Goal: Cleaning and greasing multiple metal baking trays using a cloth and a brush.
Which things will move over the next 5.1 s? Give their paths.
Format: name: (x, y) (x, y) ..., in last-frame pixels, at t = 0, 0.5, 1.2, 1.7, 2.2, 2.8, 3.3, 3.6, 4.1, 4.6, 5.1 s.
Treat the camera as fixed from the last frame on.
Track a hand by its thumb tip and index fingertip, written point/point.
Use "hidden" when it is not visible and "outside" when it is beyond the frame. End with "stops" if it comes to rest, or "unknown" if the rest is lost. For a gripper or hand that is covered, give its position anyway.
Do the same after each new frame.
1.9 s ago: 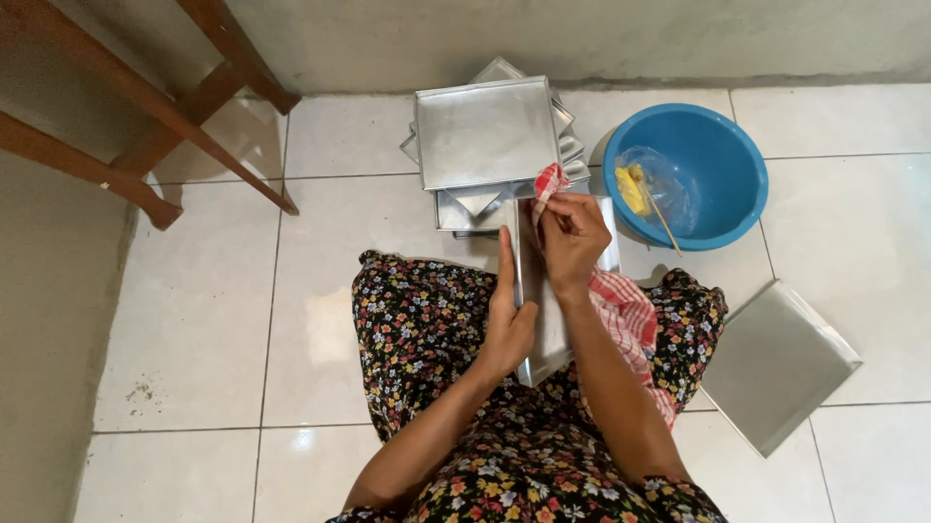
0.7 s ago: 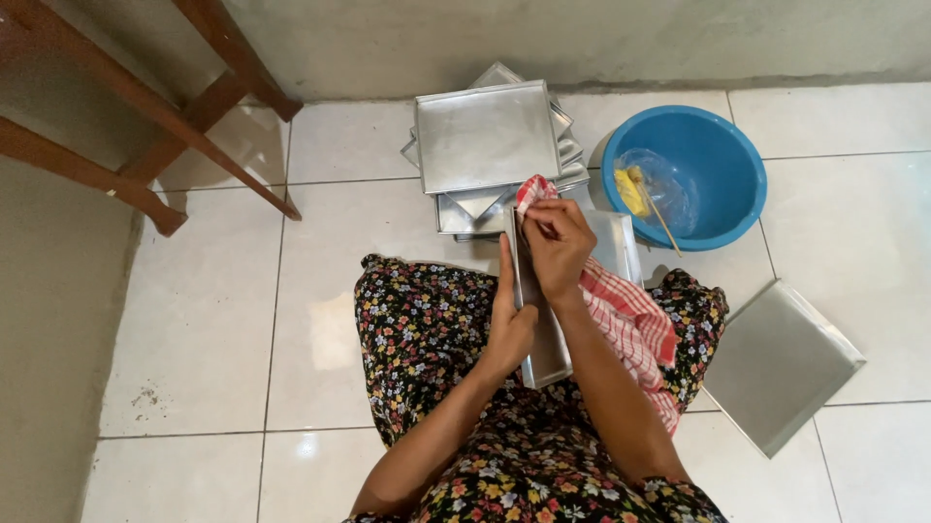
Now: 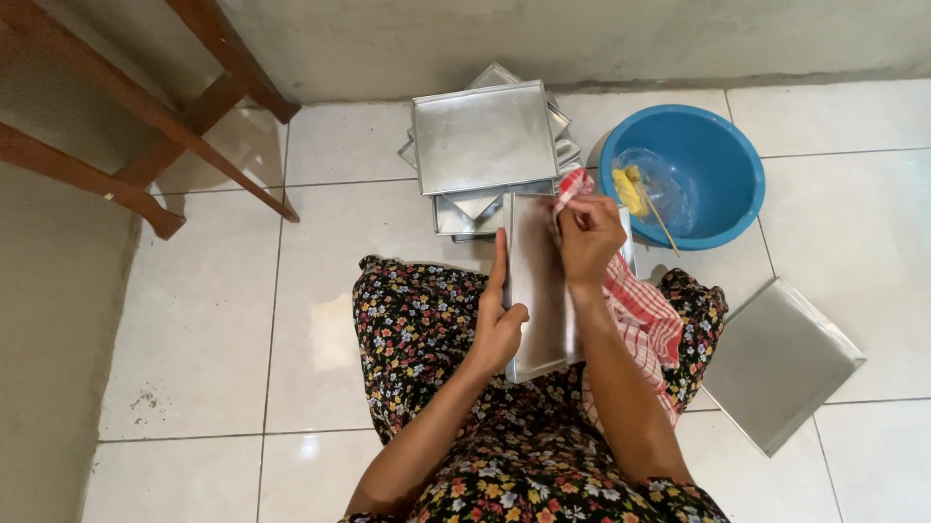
metal baking tray: (556, 288) (562, 278) (552, 263) (557, 246) (552, 241) (563, 248) (559, 259) (567, 268) (560, 255) (514, 255) (511, 300)
red and white checkered cloth: (637, 317) (630, 310) (632, 300) (605, 319) (595, 321) (603, 329) (609, 326) (620, 320) (624, 319) (627, 295) (638, 294)
left hand: (517, 308)/(498, 228) (502, 301)/(487, 217) (504, 283)/(490, 203) (504, 230)/(493, 179) (481, 212)/(481, 172) (478, 212)/(481, 177) (491, 236)/(488, 197) (494, 266)/(486, 207) (488, 261)/(471, 201) (457, 281)/(416, 228) (468, 249)/(502, 213)
right hand: (562, 205)/(565, 202) (547, 215)/(531, 200) (571, 207)/(562, 193) (493, 265)/(485, 262) (489, 312)/(472, 313) (487, 319)/(468, 315) (485, 240)/(487, 240) (524, 213)/(512, 209) (547, 217)/(540, 198) (606, 187)/(608, 167) (582, 194)/(569, 176)

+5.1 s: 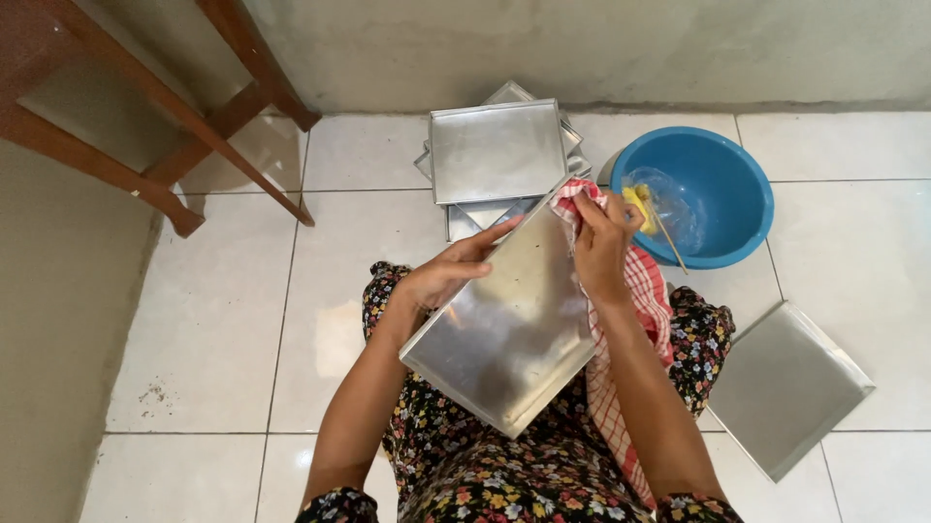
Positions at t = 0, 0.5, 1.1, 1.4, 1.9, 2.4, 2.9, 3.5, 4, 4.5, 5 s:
metal baking tray: (516, 308) (544, 295) (539, 295) (544, 291) (554, 302) (558, 300) (539, 277) (542, 275) (542, 286) (542, 285) (541, 261)
red and white checkered cloth: (640, 308) (626, 307) (624, 306) (619, 305) (624, 296) (632, 296) (613, 357) (626, 298) (609, 307) (603, 317) (594, 333)
left hand: (476, 256)/(510, 224) (503, 285)/(514, 212) (495, 287)/(503, 212) (495, 287)/(502, 209) (499, 303)/(508, 221) (504, 301)/(511, 219) (485, 293)/(479, 201) (505, 274)/(494, 202) (511, 259)/(501, 205) (516, 263)/(506, 212) (494, 244)/(482, 193)
right hand: (588, 209)/(576, 191) (547, 218)/(544, 220) (537, 224)/(535, 227) (532, 222)/(526, 225) (545, 204)/(535, 208) (559, 207)/(544, 205) (613, 216)/(611, 206) (575, 214)/(568, 196) (524, 228)/(517, 220) (510, 240)/(507, 231) (484, 277)/(479, 260)

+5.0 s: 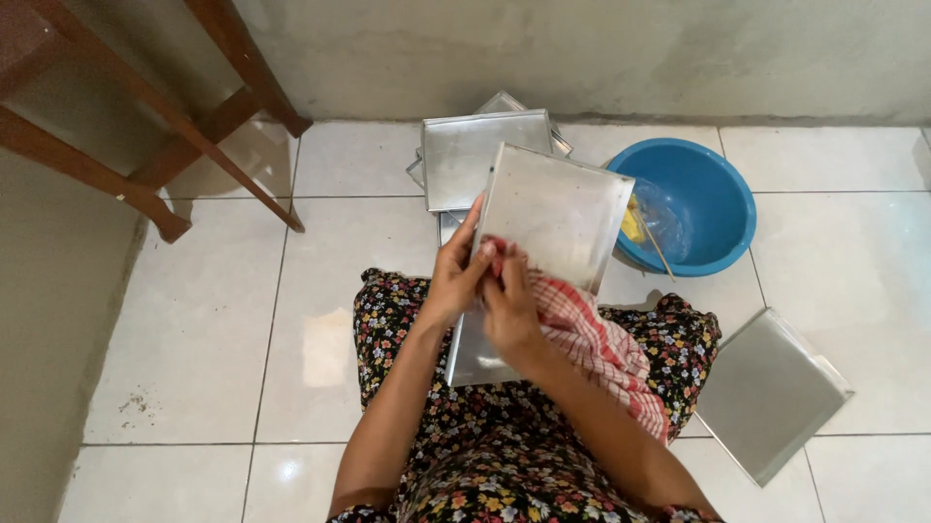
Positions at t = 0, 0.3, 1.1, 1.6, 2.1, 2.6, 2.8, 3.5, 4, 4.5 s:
metal baking tray: (540, 266) (535, 268) (535, 281) (524, 263) (491, 230) (519, 247) (513, 241) (495, 237) (507, 259) (552, 258)
red and white checkered cloth: (591, 337) (591, 338) (600, 305) (587, 330) (580, 366) (575, 344) (574, 352) (574, 344) (584, 336) (589, 336)
left hand: (493, 248)/(482, 198) (486, 244)/(474, 198) (487, 261)/(476, 213) (465, 252)/(449, 203) (425, 234)/(401, 189) (493, 270)/(469, 206) (482, 259)/(449, 200) (464, 253)/(422, 202) (479, 289)/(452, 222) (511, 329)/(519, 268)
right hand: (482, 281)/(477, 264) (474, 272)/(477, 257) (517, 218)/(525, 198) (577, 195)/(586, 179) (556, 244)/(561, 237) (577, 194)/(581, 195) (566, 203)/(570, 201) (573, 204)/(568, 205) (591, 174)/(600, 175) (596, 155)/(627, 154)

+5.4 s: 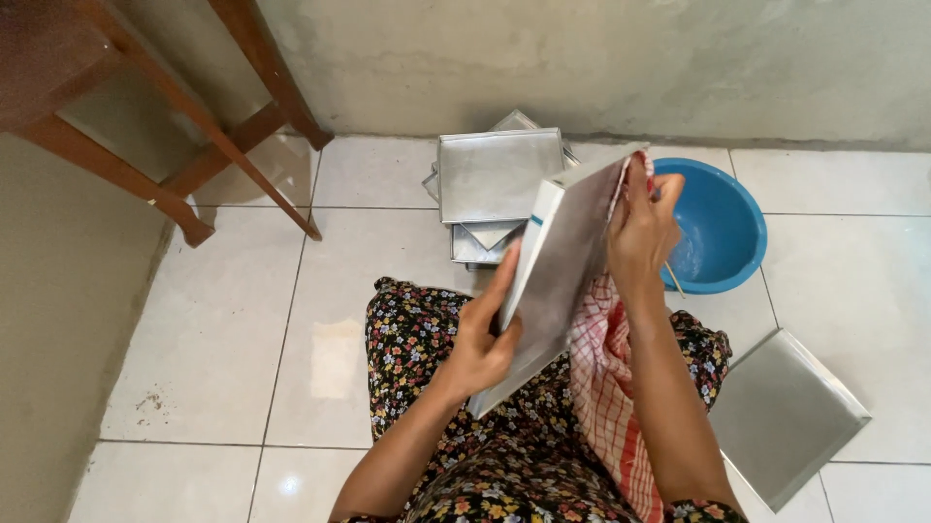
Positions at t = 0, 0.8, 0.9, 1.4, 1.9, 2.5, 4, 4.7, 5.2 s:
metal baking tray: (553, 276) (579, 278) (586, 294) (584, 262) (539, 278) (536, 280) (483, 270) (509, 301) (519, 300)
red and white checkered cloth: (601, 363) (617, 379) (629, 384) (643, 395) (614, 338) (608, 307) (553, 330) stops
wooden-handled pastry brush: (675, 280) (675, 280) (675, 280) (675, 280) (675, 280) (675, 280) (643, 237) (508, 224) (449, 239)
left hand: (514, 315)/(511, 247) (535, 320)/(536, 254) (546, 329)/(556, 260) (535, 298)/(522, 234) (495, 258)/(471, 211) (482, 256)/(462, 219) (416, 246)/(411, 230) (440, 277)/(427, 258) (451, 281)/(433, 257)
right hand: (628, 196)/(630, 164) (642, 223)/(647, 189) (665, 217)/(673, 183) (644, 232)/(646, 203) (499, 255)/(496, 226) (491, 262)/(477, 237) (668, 267)/(667, 256) (556, 285)/(549, 267) (503, 301)/(490, 277)

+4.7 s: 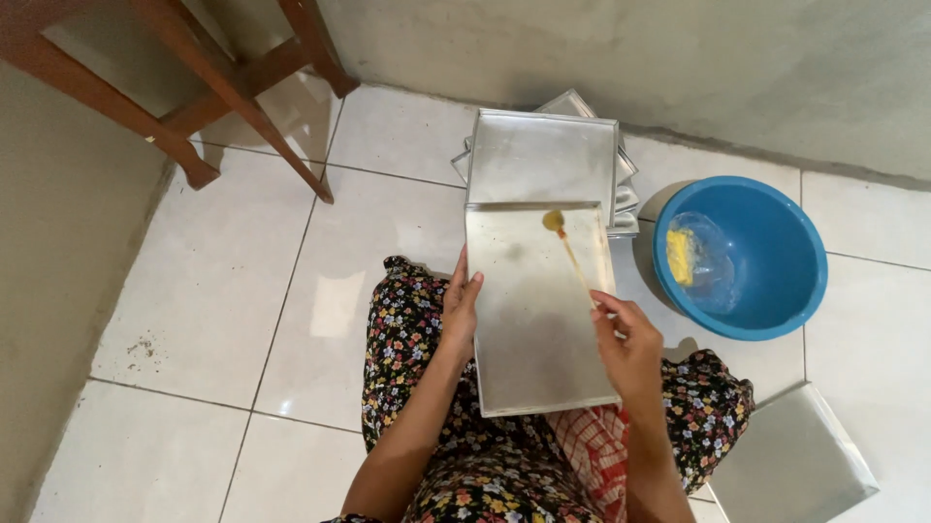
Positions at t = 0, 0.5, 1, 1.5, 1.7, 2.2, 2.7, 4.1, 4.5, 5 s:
metal baking tray: (543, 309) (556, 315) (564, 318) (559, 316) (562, 320) (571, 326) (572, 317) (554, 304) (544, 304) (563, 311)
wooden-handled pastry brush: (573, 259) (507, 282) (528, 272) (645, 263) (629, 269) (549, 280) (535, 302) (588, 263) (638, 257) (596, 266)
left hand: (475, 272)/(463, 247) (486, 283)/(471, 252) (496, 288)/(477, 254) (503, 291)/(480, 254) (510, 293)/(487, 254) (507, 287)/(500, 253) (502, 278)/(499, 246) (490, 281)/(471, 240) (478, 281)/(459, 242) (500, 285)/(480, 246)
right hand: (602, 312)/(598, 289) (541, 319)/(532, 291) (550, 314)/(541, 287) (639, 304)/(637, 277) (614, 309)/(613, 283) (550, 327)/(544, 296) (540, 346)/(535, 315) (586, 291)/(584, 266) (629, 286)/(632, 267) (584, 300)/(584, 277)

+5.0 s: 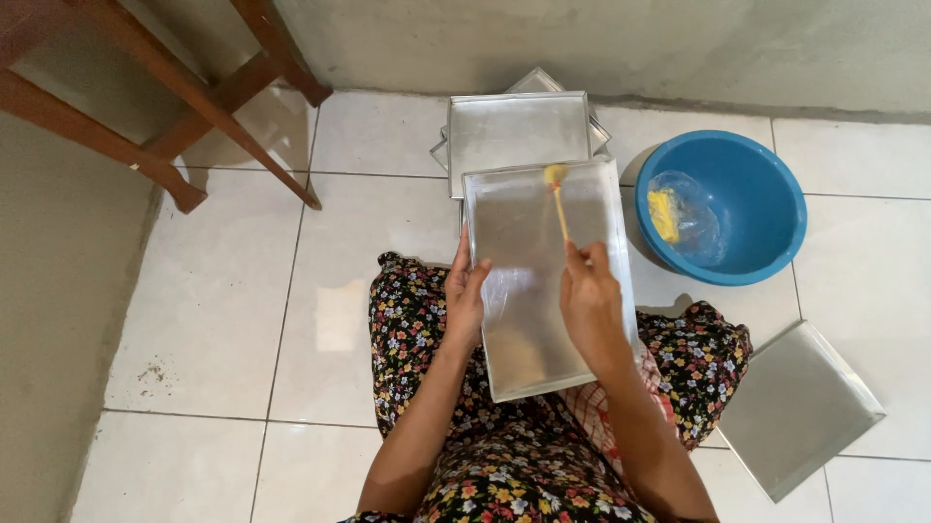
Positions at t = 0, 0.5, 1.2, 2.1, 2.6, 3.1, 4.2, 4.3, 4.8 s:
metal baking tray: (550, 278) (537, 279) (539, 279) (551, 287) (544, 293) (559, 298) (562, 289) (560, 291) (538, 276)
wooden-handled pastry brush: (561, 212) (592, 212) (600, 218) (538, 237) (605, 234) (505, 243) (501, 250) (508, 231) (603, 202)
left hand: (485, 260)/(461, 225) (474, 262)/(452, 229) (477, 261)/(456, 228) (483, 263)/(465, 232) (477, 268)/(461, 237) (481, 264)/(478, 234) (482, 259)/(474, 229) (486, 264)/(473, 232) (470, 262)/(448, 229)
right hand: (568, 263)/(566, 241) (595, 266)/(591, 241) (600, 277)/(596, 250) (552, 295)/(548, 267) (602, 284)/(598, 259) (521, 301)/(515, 273) (520, 313)/(514, 283) (527, 294)/(522, 266) (611, 251)/(609, 229)

